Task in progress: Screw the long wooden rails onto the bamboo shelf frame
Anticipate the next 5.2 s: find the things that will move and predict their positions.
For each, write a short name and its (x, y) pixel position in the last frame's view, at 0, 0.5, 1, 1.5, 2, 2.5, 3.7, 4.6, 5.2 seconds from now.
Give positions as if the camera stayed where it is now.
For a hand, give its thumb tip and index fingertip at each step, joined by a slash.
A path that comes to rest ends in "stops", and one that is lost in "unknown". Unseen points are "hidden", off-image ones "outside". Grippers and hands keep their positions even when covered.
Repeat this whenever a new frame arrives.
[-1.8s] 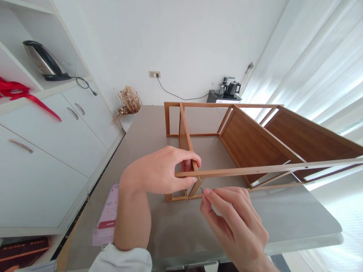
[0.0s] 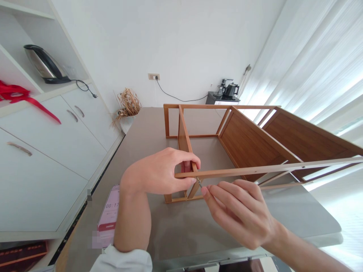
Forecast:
right hand: (208, 198)/(208, 203) (210, 197)/(208, 201) (210, 198)/(206, 202) (200, 193)/(202, 192) (195, 194)/(191, 202) (209, 199)/(202, 199) (205, 196)/(200, 197) (200, 200)/(189, 196) (207, 193)/(199, 194)

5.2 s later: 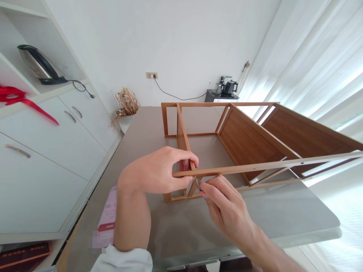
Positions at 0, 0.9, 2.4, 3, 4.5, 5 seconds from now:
small metal hex key: (199, 187) (199, 186) (195, 198) (200, 191) (198, 186) (197, 186)
right hand: (205, 191)/(197, 193) (214, 192)/(200, 190) (193, 205)/(182, 201) (216, 194)/(207, 202) (220, 189)/(202, 189) (202, 192)/(199, 201)

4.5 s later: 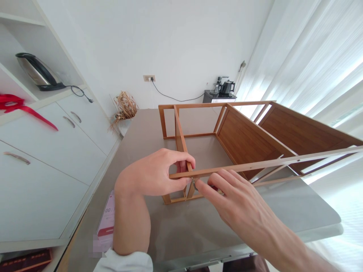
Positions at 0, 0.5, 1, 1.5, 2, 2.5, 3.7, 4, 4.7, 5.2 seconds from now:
small metal hex key: (195, 187) (194, 187) (193, 190) (196, 194) (196, 189) (196, 189) (194, 187) (193, 190) (193, 196) (195, 188)
right hand: (216, 189)/(199, 190) (199, 193)/(196, 202) (191, 195)/(183, 198) (196, 203)/(188, 198) (206, 191)/(196, 194) (207, 192)/(196, 195) (200, 194)/(191, 196) (194, 195)/(185, 197) (200, 202)/(191, 200) (204, 193)/(196, 192)

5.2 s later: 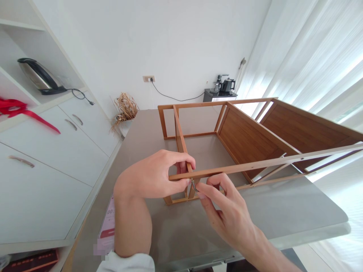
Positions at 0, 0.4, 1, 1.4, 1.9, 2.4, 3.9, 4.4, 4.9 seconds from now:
right hand: (205, 195)/(196, 194) (199, 197)/(190, 194) (189, 201)/(181, 198) (201, 197)/(192, 195) (202, 196)/(193, 196) (203, 195)/(194, 197) (205, 194)/(196, 196) (192, 199)/(186, 197) (203, 195)/(196, 194)

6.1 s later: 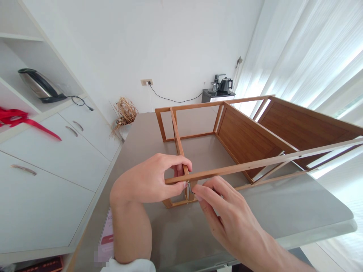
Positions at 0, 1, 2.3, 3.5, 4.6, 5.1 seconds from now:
small metal hex key: (191, 190) (189, 193) (191, 191) (190, 191) (189, 193) (187, 199)
right hand: (205, 197)/(193, 198) (190, 199)/(182, 198) (199, 197)/(191, 198) (198, 198)/(190, 203) (187, 198)/(179, 201) (187, 207)/(179, 206)

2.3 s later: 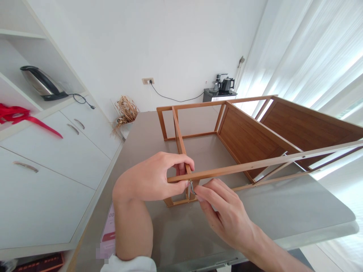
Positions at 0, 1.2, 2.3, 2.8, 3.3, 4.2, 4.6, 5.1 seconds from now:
small metal hex key: (193, 190) (192, 190) (191, 191) (190, 198) (194, 190) stops
right hand: (201, 196)/(193, 197) (200, 197)/(193, 202) (190, 197)/(181, 199) (189, 206)/(181, 205) (199, 196)/(191, 196) (200, 196)/(193, 197) (200, 195)/(193, 197) (196, 197)/(188, 198)

